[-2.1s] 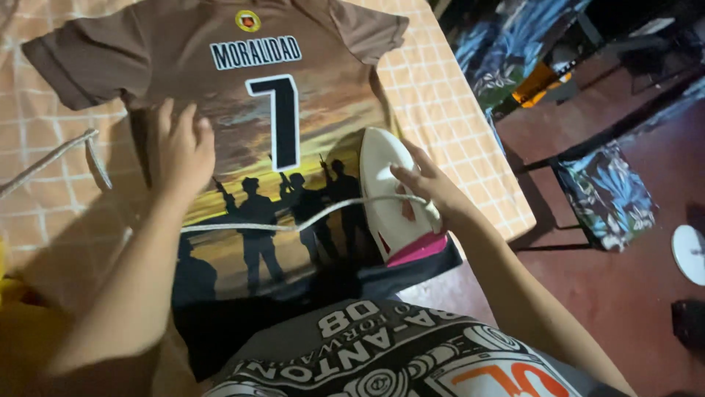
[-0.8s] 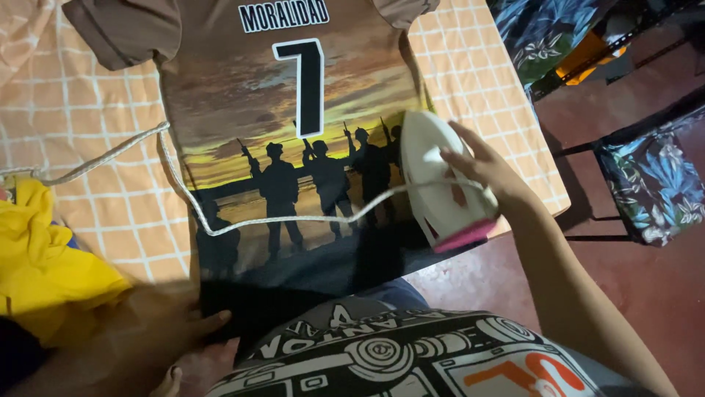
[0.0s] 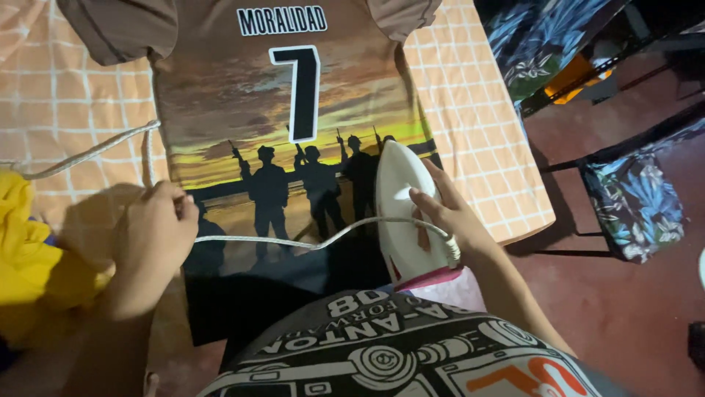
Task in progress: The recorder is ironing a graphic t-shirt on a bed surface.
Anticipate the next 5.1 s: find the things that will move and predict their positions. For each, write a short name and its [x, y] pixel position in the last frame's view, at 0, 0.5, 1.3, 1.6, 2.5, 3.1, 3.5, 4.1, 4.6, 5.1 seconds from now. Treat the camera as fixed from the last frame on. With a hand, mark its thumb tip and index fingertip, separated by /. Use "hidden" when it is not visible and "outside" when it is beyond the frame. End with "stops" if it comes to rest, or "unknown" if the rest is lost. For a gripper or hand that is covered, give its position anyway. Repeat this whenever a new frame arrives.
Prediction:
white and pink clothes iron: [412, 216] [392, 156] [445, 229] [412, 232] [378, 251] [364, 262] [426, 233] [304, 239] [414, 202] [277, 202]
left hand: [193, 201]/[184, 208] [204, 243]/[196, 205] [215, 270]/[215, 264] [202, 300]/[202, 296] [225, 286]/[210, 290] [223, 298]/[206, 307] [235, 289]/[222, 290] [213, 285]/[201, 241] [216, 243]/[197, 173] [211, 255]/[191, 183]
right hand: [412, 192]/[417, 161] [392, 120]/[398, 100] [439, 230]/[425, 191] [431, 246]/[397, 219] [381, 265]/[357, 234] [372, 279]/[341, 243] [434, 245]/[406, 214] [308, 251]/[283, 215] [421, 208]/[392, 178] [280, 210]/[257, 171]

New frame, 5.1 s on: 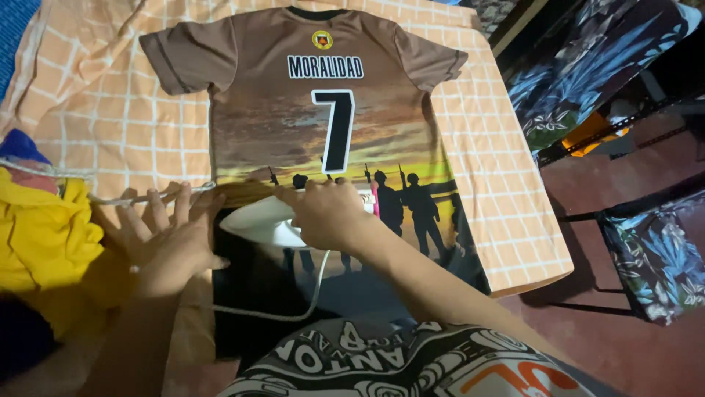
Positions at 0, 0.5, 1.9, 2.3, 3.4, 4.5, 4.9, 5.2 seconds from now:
white and pink clothes iron: [295, 218] [407, 202] [398, 187] [296, 180] [361, 160] [425, 142] [365, 132] [282, 119]
left hand: [227, 267]/[216, 198] [226, 252]/[216, 188] [241, 220]/[240, 160] [231, 215]/[203, 142] [245, 229]/[186, 154] [242, 227]/[212, 161] [237, 189]/[206, 142] [228, 165]/[198, 138]
right hand: [298, 226]/[279, 189] [410, 200]/[394, 168] [399, 184]/[390, 149] [297, 181]/[271, 150] [363, 159]/[341, 127] [428, 136]/[417, 106] [369, 129]/[350, 98] [284, 114]/[262, 86]

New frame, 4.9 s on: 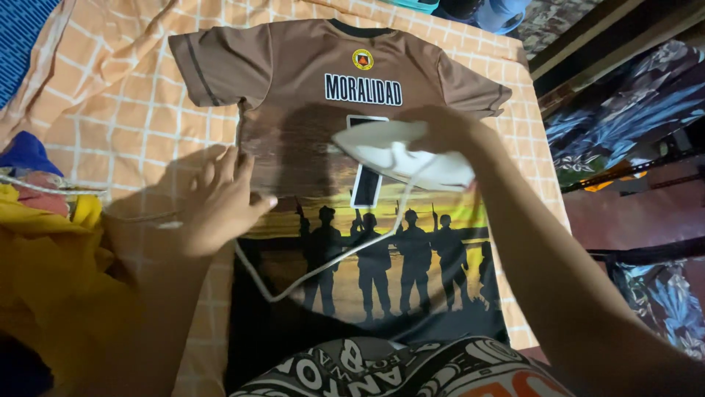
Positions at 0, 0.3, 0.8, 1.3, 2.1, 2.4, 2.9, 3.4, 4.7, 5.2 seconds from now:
white and pink clothes iron: [405, 154] [326, 136] [426, 140] [374, 127] [440, 116] [417, 117] [344, 122] [330, 91] [376, 119] [421, 148]
left hand: [274, 204]/[247, 153] [264, 176]/[237, 147] [257, 172]/[234, 152] [258, 171]/[237, 153] [263, 170]/[242, 151] [264, 161]/[241, 136] [274, 80]/[276, 54] [276, 76]/[271, 47] [271, 88]/[266, 62] [270, 88]/[264, 61]
right hand: [411, 153]/[394, 119] [329, 131]/[309, 101] [431, 138]/[419, 106] [382, 123]/[367, 95] [442, 104]/[437, 76] [416, 103]/[421, 82] [329, 81]/[329, 73] [313, 42]/[312, 56] [368, 80]/[375, 85] [419, 113]/[425, 115]

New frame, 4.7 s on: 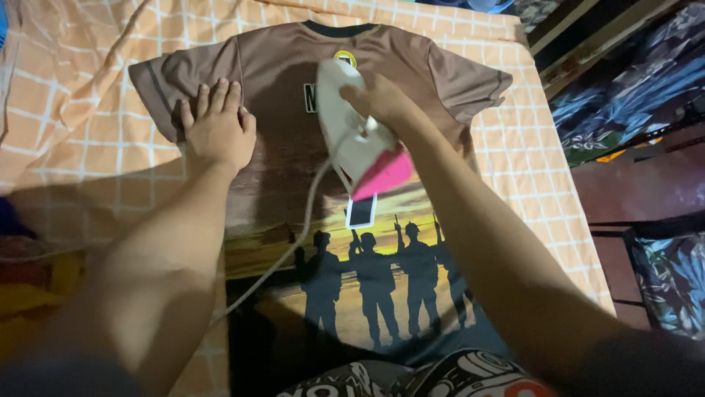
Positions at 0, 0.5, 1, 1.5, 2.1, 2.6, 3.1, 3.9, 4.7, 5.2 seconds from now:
white and pink clothes iron: [359, 130] [410, 158] [404, 115] [478, 240] [455, 169] [492, 294] [466, 210] [448, 251] [414, 197] [407, 234]
left hand: [242, 110]/[233, 82] [241, 110]/[231, 81] [240, 108]/[230, 79] [244, 110]/[234, 82] [296, 193]/[287, 159] [275, 217]/[260, 183] [270, 222]/[257, 191] [264, 232]/[253, 201] [265, 230]/[254, 200] [269, 229]/[258, 197]
right hand: [345, 90]/[354, 94] [403, 122]/[411, 122] [401, 72]/[421, 56] [479, 210]/[479, 207] [453, 135]/[458, 137] [492, 264]/[494, 260] [459, 177]/[466, 177] [431, 210]/[432, 210] [406, 163]/[396, 176] [402, 201]/[396, 197]

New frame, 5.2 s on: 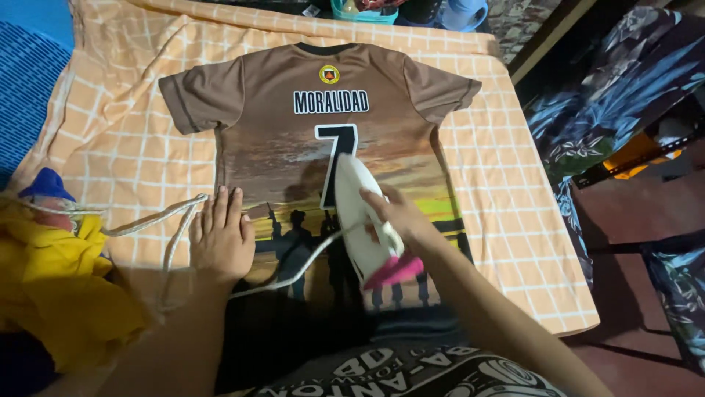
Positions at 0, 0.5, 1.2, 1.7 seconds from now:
white and pink clothes iron: [372, 224] [326, 148] [335, 264] [304, 182]
left hand: [245, 219]/[236, 191] [245, 217]/[235, 190] [243, 275]/[226, 233] [247, 245]/[244, 229]
right hand: [363, 191]/[364, 191] [309, 105]/[311, 125] [326, 230]/[328, 233] [288, 138]/[289, 154]

